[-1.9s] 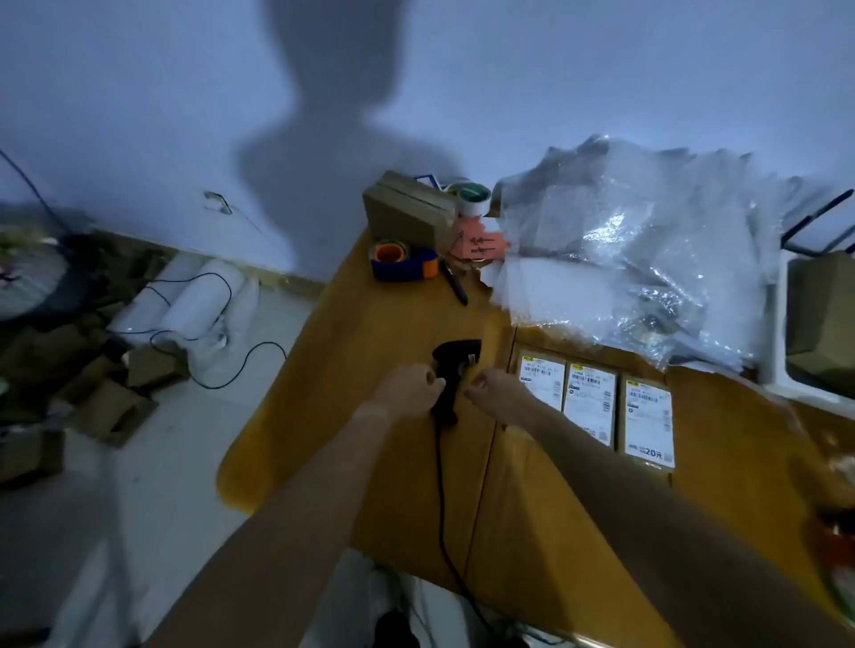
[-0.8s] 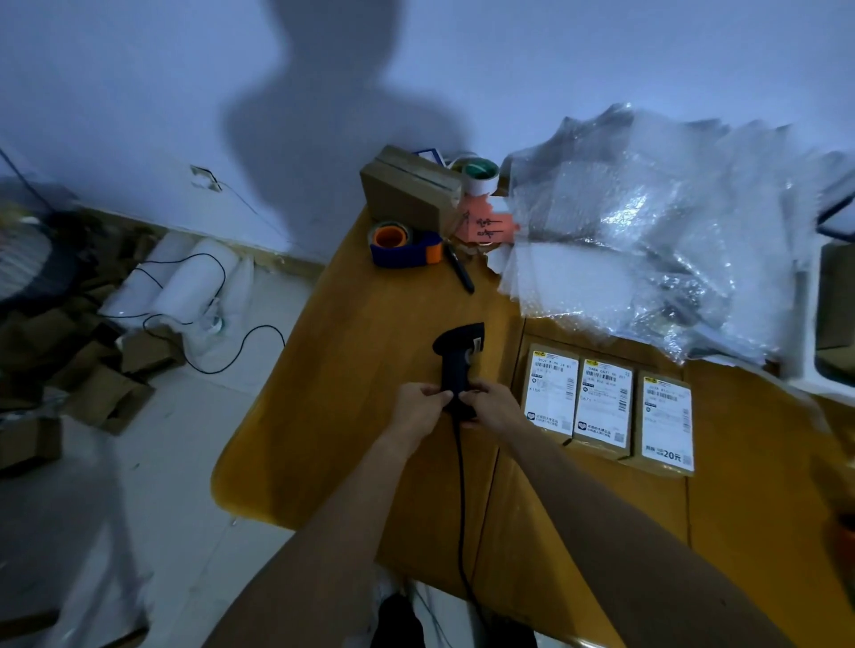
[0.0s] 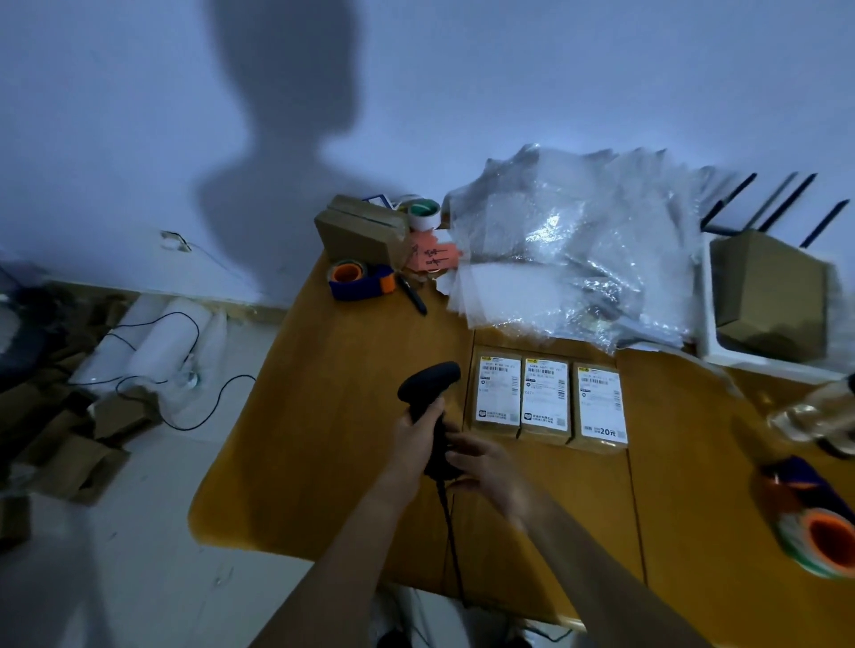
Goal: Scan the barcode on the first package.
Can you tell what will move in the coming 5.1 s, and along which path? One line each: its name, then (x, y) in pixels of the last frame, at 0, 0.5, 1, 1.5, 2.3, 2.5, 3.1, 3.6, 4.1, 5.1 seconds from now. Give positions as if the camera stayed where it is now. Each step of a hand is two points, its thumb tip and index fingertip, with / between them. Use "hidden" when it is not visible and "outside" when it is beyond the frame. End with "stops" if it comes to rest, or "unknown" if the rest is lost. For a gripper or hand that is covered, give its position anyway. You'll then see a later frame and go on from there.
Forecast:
black handheld barcode scanner: (427, 404) (420, 423) (420, 434) (419, 437) (399, 442) (392, 442) (386, 444) (390, 430) (432, 386) (454, 405)
small cardboard box with white label: (497, 391) (497, 391) (497, 391) (497, 391) (478, 386) (478, 386) (475, 390) (465, 405) (513, 386) (533, 408)
left hand: (443, 399)/(449, 415) (443, 428)/(441, 446) (442, 442)/(438, 452) (441, 444)/(437, 451) (421, 448)/(417, 465) (415, 447)/(413, 459) (409, 451)/(406, 462) (415, 436)/(412, 448) (456, 395)/(452, 403) (485, 420)/(479, 428)
right hand: (445, 455)/(439, 436) (495, 457)/(491, 454) (512, 417)/(518, 403) (497, 409)/(508, 388) (458, 407)/(504, 398) (457, 407)/(499, 403) (455, 414)/(507, 403) (453, 435)/(489, 421) (500, 419)/(522, 407) (521, 439)/(541, 424)

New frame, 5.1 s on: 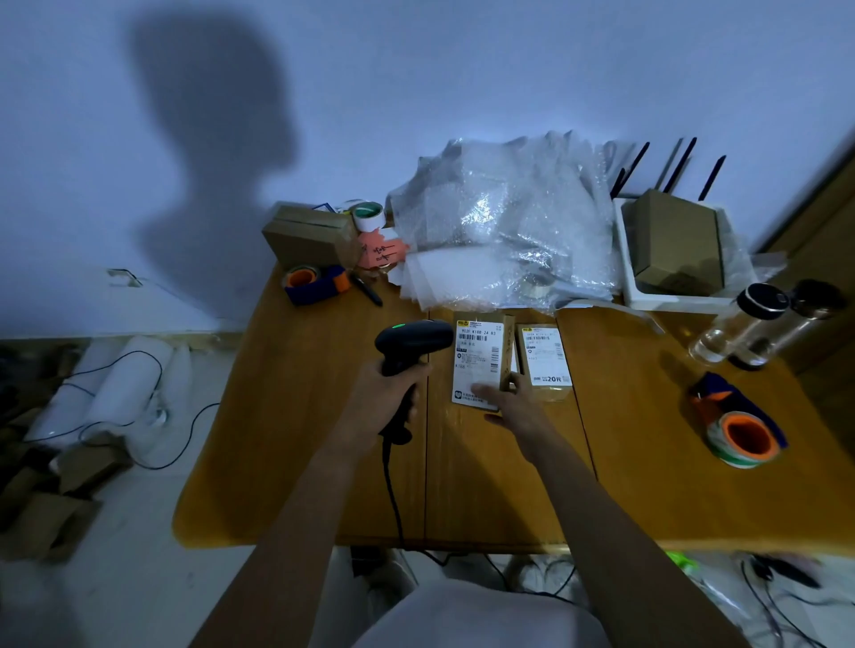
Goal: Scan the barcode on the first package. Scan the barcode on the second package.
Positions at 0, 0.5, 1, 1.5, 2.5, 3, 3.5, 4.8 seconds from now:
black handheld barcode scanner: (403, 361) (402, 364) (399, 363) (392, 360) (357, 359) (356, 361) (360, 361) (392, 367)
small cardboard box with white label: (481, 362) (485, 358) (487, 355) (473, 357) (426, 351) (434, 348) (443, 350) (446, 362)
small cardboard box with white label: (513, 355) (513, 355) (513, 355) (513, 355) (513, 355) (513, 355) (513, 355) (496, 357)
left hand: (431, 368)/(427, 376) (431, 373)/(422, 390) (428, 370)/(417, 387) (421, 367)/(415, 378) (386, 360)/(379, 371) (384, 362)/(379, 374) (388, 364)/(380, 379) (420, 373)/(412, 386)
right hand: (472, 389)/(490, 376) (474, 387)/(495, 374) (478, 382)/(497, 374) (470, 383)/(480, 380) (435, 373)/(439, 380) (442, 373)/(441, 381) (450, 378)/(445, 389) (492, 379)/(522, 370)

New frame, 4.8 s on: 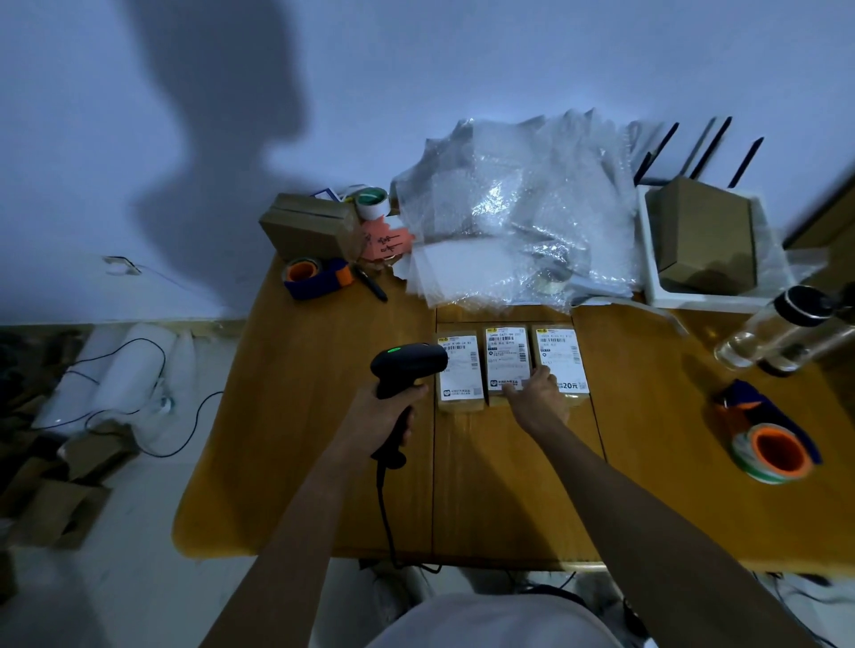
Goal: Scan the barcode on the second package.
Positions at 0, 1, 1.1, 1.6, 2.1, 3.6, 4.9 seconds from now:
black handheld barcode scanner: (398, 382) (403, 389) (404, 390) (400, 392) (403, 380) (424, 388) (415, 383)
small cardboard box with white label: (508, 361) (500, 360) (498, 360) (494, 369) (515, 370) (520, 376) (519, 355)
left hand: (427, 389)/(419, 402) (433, 395)/(424, 409) (433, 396)/(426, 408) (430, 397)/(423, 407) (434, 387)/(427, 400) (457, 397)/(449, 405) (448, 392)/(441, 405)
right hand: (504, 386)/(536, 375) (487, 386)/(543, 370) (486, 387)/(543, 369) (484, 399)/(533, 391) (509, 407)/(539, 396) (508, 416)/(527, 392) (517, 378)/(520, 382)

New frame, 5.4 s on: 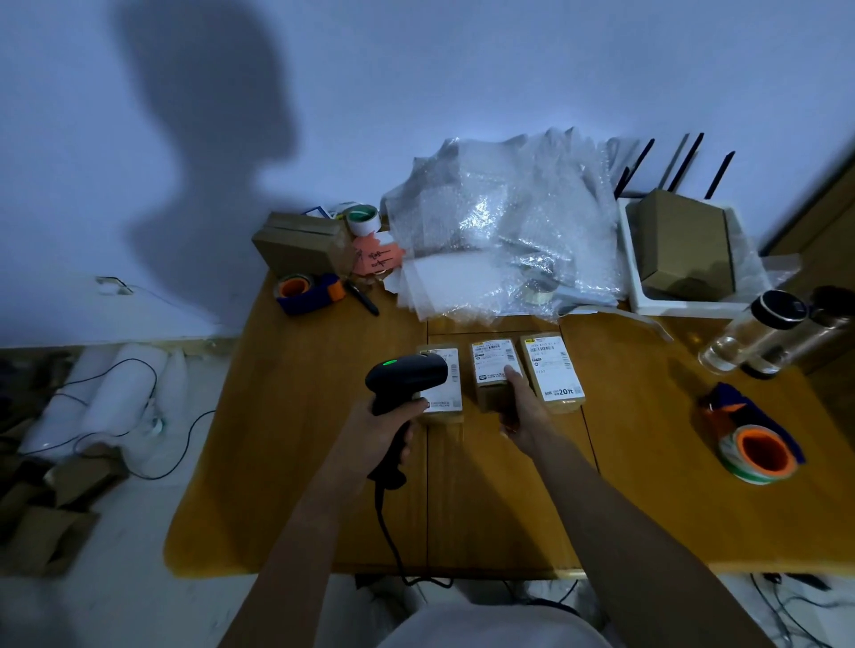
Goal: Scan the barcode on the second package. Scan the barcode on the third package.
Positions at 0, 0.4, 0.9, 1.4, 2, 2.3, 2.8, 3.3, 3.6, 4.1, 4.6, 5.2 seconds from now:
black handheld barcode scanner: (395, 395) (396, 386) (395, 386) (400, 389) (448, 381) (456, 377) (449, 386) (441, 389) (435, 392) (424, 395) (411, 399) (394, 433)
small cardboard box with white label marked 20: (553, 370) (553, 370) (553, 370) (553, 370) (553, 370) (552, 368) (548, 368) (561, 374) (567, 378) (579, 381) (511, 399) (479, 425)
left hand: (429, 404)/(421, 417) (428, 391)/(419, 403) (426, 392)/(418, 406) (430, 396)/(423, 407) (478, 390)/(469, 398) (483, 389)/(475, 404) (476, 397)/(469, 414) (467, 397)/(461, 415) (461, 401)/(454, 419) (455, 404)/(446, 418) (442, 406)/(433, 423) (425, 441)/(419, 455)
right hand: (502, 369)/(500, 390) (497, 369)/(501, 390) (504, 375)/(498, 407) (510, 380)/(502, 413) (539, 395)/(545, 411) (555, 388)/(578, 386) (539, 390)/(576, 395) (539, 400)/(556, 410) (540, 398)/(558, 411) (573, 391)/(568, 403) (496, 431)/(520, 419) (467, 458)/(488, 429)

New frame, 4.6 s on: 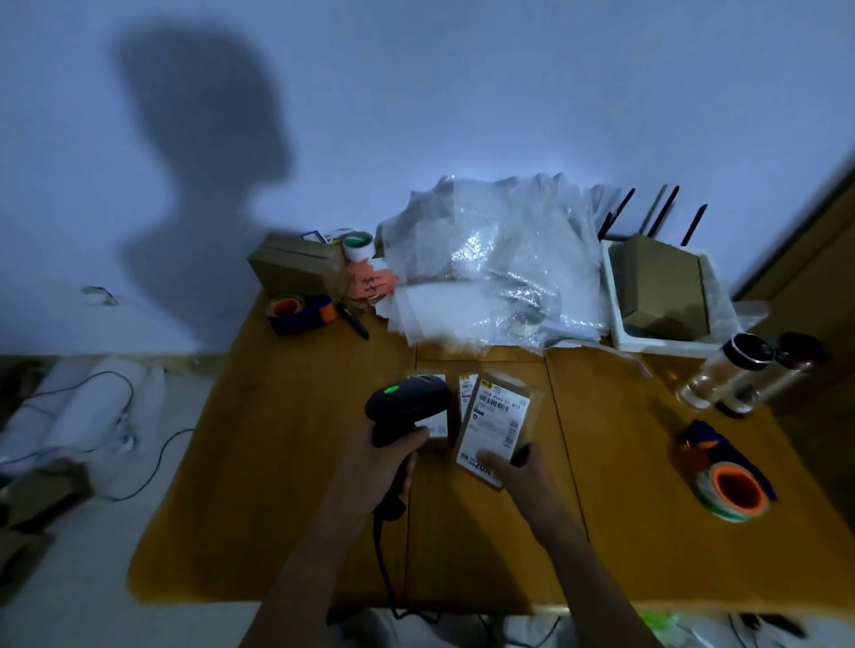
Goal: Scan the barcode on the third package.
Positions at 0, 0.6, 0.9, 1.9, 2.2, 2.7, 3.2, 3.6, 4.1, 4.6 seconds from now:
black handheld barcode scanner: (398, 422) (379, 456) (380, 462) (384, 472) (386, 471) (387, 467) (386, 458) (387, 431) (404, 439) (402, 445)
small cardboard box with white label marked 20: (496, 428) (464, 451) (468, 454) (473, 450) (476, 449) (475, 449) (479, 445) (507, 417) (540, 405) (529, 409)
left hand: (428, 430)/(419, 448) (410, 465)/(403, 479) (411, 473)/(402, 492) (415, 481)/(402, 505) (414, 479)/(401, 510) (414, 475)/(404, 502) (414, 467)/(408, 483) (418, 439)/(413, 448) (436, 449)/(430, 454) (437, 455)/(429, 463)
right hand: (480, 459)/(503, 448) (451, 486)/(472, 457) (454, 488)/(477, 461) (458, 482)/(484, 453) (459, 481)/(485, 453) (462, 480)/(485, 457) (467, 475)/(495, 461) (505, 451)/(531, 436) (545, 425)/(548, 432) (533, 426)/(530, 433)

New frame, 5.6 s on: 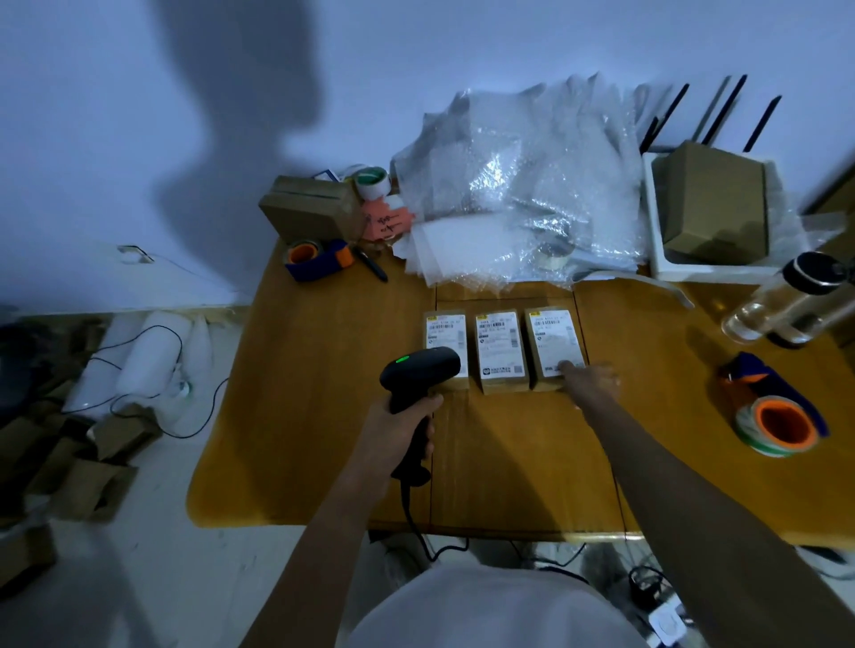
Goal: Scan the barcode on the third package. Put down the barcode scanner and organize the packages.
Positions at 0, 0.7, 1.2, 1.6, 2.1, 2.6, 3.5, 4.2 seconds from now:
black handheld barcode scanner: (412, 391) (376, 378) (357, 369) (377, 353) (371, 348) (377, 345) stops
left hand: (444, 399)/(438, 406) (403, 378)/(410, 392) (382, 361)/(387, 372) (381, 380)/(389, 387) (375, 371)/(381, 385) (377, 372)/(379, 376) (361, 360)/(358, 359) (431, 355)/(409, 341)
right hand: (559, 362)/(600, 373) (471, 375)/(468, 386) (373, 435)/(370, 432) (387, 391)/(387, 403) (377, 379)/(389, 386) (382, 381)/(387, 376) (382, 372)/(393, 355) (515, 346)/(522, 321)

